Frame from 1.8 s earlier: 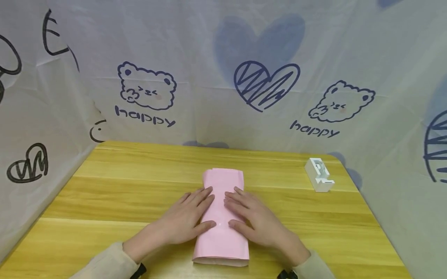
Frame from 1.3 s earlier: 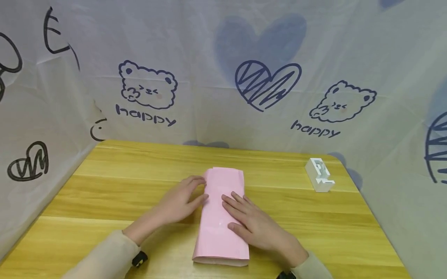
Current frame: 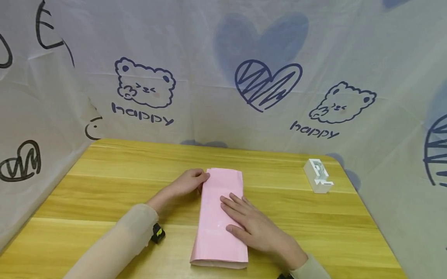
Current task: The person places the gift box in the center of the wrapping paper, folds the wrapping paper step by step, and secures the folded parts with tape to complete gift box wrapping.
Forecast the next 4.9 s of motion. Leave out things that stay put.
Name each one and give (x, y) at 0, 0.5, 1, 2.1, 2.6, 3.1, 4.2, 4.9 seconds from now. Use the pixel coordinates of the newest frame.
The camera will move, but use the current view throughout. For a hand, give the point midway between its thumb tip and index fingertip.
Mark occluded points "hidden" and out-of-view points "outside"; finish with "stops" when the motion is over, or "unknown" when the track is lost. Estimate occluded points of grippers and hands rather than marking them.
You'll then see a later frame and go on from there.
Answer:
left hand: (207, 178) (207, 174) (207, 172) (199, 223) (197, 240) (197, 245) (195, 248) (218, 196)

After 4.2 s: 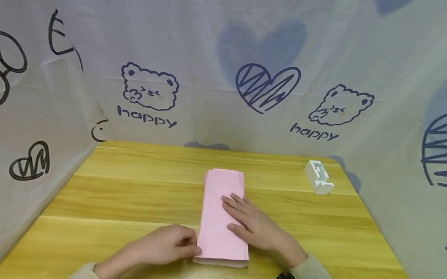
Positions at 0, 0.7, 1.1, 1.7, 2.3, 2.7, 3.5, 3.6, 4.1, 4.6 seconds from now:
left hand: (197, 245) (219, 195) (222, 196) (224, 198) unknown
right hand: (224, 210) (224, 204) (224, 202) (228, 199) (271, 176) (314, 171) (320, 178) (319, 178) (321, 179) (323, 179)

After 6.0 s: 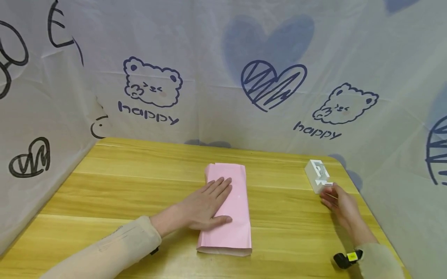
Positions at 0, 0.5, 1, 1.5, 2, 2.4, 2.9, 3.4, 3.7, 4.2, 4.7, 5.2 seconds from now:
piece of clear tape: hidden hidden (328, 190) (326, 190) (325, 195) (303, 191) (259, 193) (244, 193) stops
right hand: (322, 183) (321, 187) (318, 192) (319, 191) (318, 193) (295, 192) (255, 194) (243, 191) stops

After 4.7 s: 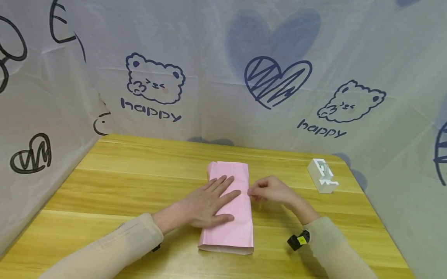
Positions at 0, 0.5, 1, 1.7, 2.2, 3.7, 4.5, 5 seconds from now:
gift box in pink wrapping paper: (227, 205) (227, 205) (227, 205) (227, 205) (227, 205) (227, 205) (229, 190) (229, 190)
right hand: (246, 191) (246, 191) (248, 185) (249, 193) (249, 190) (239, 199) (235, 192) (236, 193)

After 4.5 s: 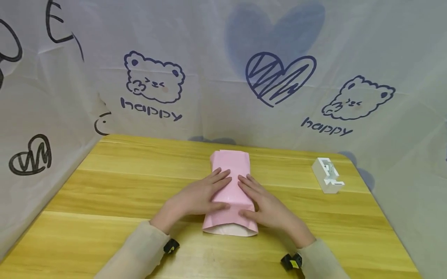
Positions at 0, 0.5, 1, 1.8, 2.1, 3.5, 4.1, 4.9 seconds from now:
left hand: (228, 189) (224, 191) (224, 190) (224, 190) (225, 190) (207, 204) (205, 208) (206, 214)

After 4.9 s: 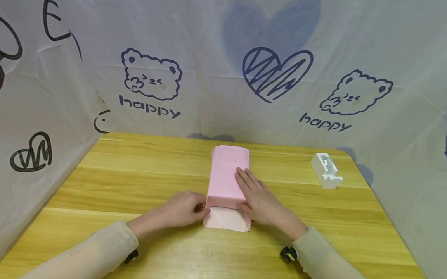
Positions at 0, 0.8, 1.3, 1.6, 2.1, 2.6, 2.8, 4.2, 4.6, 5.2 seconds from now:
left hand: (204, 210) (203, 215) (203, 219) (204, 219) (211, 191) (229, 182) (229, 183) unknown

